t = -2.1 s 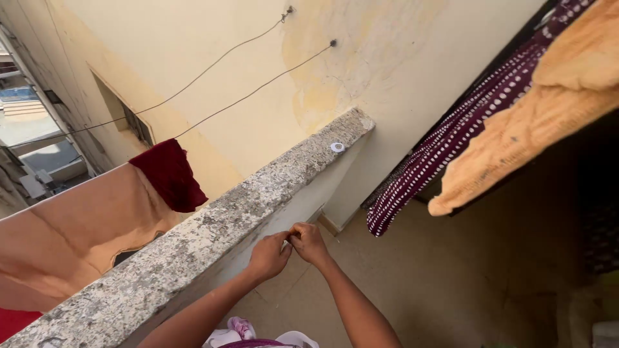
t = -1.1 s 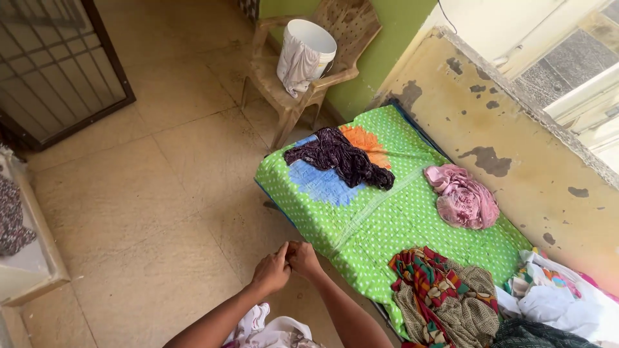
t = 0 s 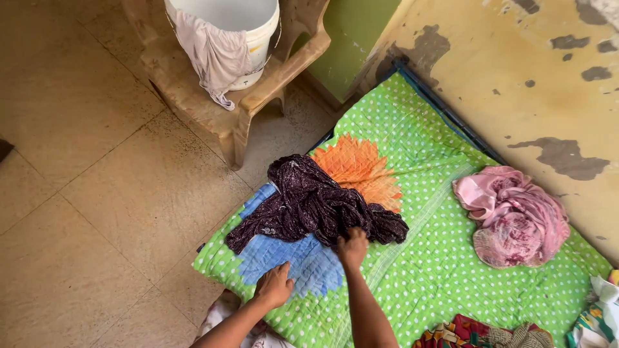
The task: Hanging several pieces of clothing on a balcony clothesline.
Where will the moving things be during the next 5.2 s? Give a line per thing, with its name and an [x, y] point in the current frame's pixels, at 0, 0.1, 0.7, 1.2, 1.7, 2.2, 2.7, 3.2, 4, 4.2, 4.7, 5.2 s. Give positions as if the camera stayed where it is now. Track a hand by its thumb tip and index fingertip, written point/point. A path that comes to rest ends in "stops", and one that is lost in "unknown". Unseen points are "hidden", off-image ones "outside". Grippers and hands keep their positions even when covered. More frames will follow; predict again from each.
dark purple patterned cloth: [314, 207] [314, 207] [314, 207] [305, 210] outside outside outside outside outside outside outside outside
left hand: [291, 280]/[286, 261] [288, 277]/[282, 259] [283, 259]/[273, 251] [275, 268]/[263, 258] outside/[228, 327] outside outside outside unknown
right hand: [339, 238]/[349, 231] [347, 233]/[361, 220] [310, 246]/[319, 235] [326, 238]/[332, 229] outside/[252, 341] outside outside outside outside outside outside outside

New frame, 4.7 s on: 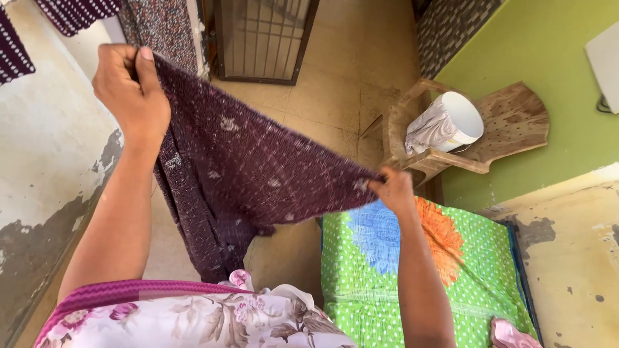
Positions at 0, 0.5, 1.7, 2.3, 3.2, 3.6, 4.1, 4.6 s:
dark purple patterned cloth: [242, 169] [218, 232] [235, 202] [232, 253] [261, 209] [241, 203] [248, 202] [284, 235]
left hand: [137, 53]/[136, 69] [251, 149]/[253, 150] [201, 101]/[198, 108] [295, 178]/[290, 184] [255, 127]/[251, 132] [216, 111]/[211, 119] [204, 117]/[198, 123] [334, 185]/[330, 185]
right hand: [369, 183]/[377, 179] [347, 181]/[349, 162] [338, 225]/[348, 222] [303, 206]/[304, 195] [360, 211]/[360, 207] [348, 221]/[350, 219] [368, 210]/[369, 209] [333, 195]/[332, 189]

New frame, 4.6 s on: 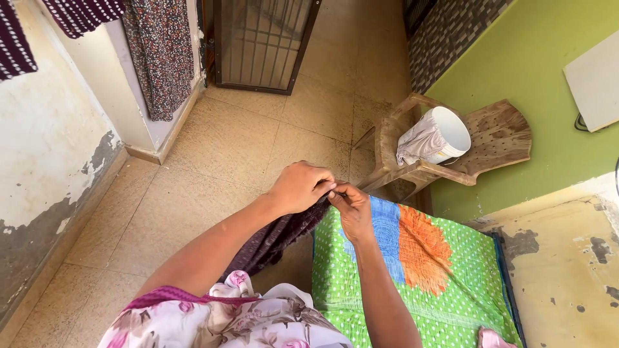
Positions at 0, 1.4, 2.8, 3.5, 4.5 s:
dark purple patterned cloth: [280, 235] [286, 235] [292, 243] [297, 227] [292, 235]
left hand: [331, 185]/[326, 185] [310, 192]/[309, 186] [324, 219]/[323, 218] [303, 199]/[302, 203] [309, 196]/[307, 196]
right hand: [328, 196]/[328, 190] [336, 205]/[334, 199] [346, 201]/[350, 195] [367, 194]/[368, 190] [353, 195]/[353, 191]

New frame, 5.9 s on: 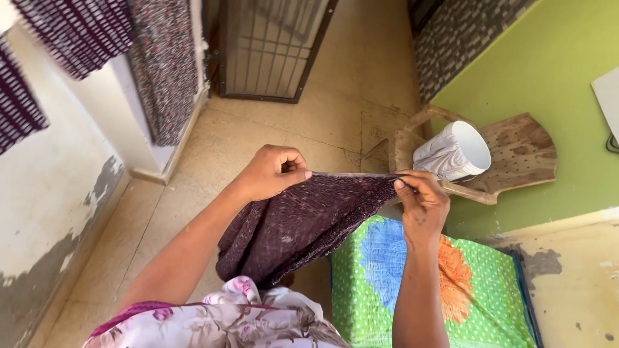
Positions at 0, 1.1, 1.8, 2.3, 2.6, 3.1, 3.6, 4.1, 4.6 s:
dark purple patterned cloth: [295, 222] [373, 59] [410, 27] [429, 10] outside outside outside outside outside
left hand: [310, 176]/[300, 175] [427, 27]/[422, 27] [416, 14]/[417, 16] outside outside outside outside outside outside
right hand: [396, 183]/[398, 178] [421, 41]/[423, 34] [468, 10]/[470, 5] [457, 6]/[458, 2] outside outside outside outside outside

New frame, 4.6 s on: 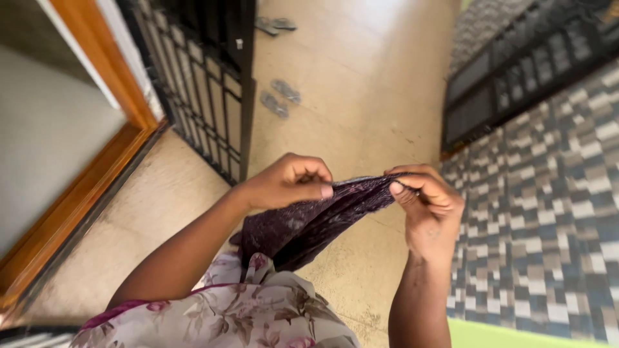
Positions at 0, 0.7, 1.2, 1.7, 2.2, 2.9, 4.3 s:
dark purple patterned cloth: [300, 222] [289, 216] [298, 194] [191, 150] outside outside outside
left hand: [332, 194]/[330, 192] [327, 151]/[323, 152] [286, 154]/[281, 155] [203, 74]/[199, 75] outside outside outside
right hand: [387, 187]/[390, 180] [321, 170]/[321, 166] [330, 146]/[330, 141] [212, 104]/[208, 97] outside outside outside

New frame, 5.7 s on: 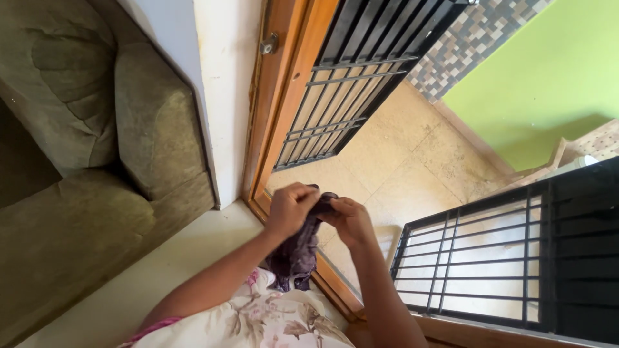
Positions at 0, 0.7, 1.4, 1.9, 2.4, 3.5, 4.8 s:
dark purple patterned cloth: [298, 246] [290, 249] [357, 162] [433, 158] [418, 135] [463, 83] [464, 97]
left hand: [316, 193]/[316, 193] [318, 197]/[319, 188] [348, 62]/[347, 71] [561, 23]/[548, 33] unknown
right hand: [337, 199]/[331, 201] [329, 187]/[326, 191] [468, 179]/[475, 168] [455, 189]/[453, 184] [447, 163]/[443, 160] [468, 87]/[465, 83] [491, 82]/[490, 79]

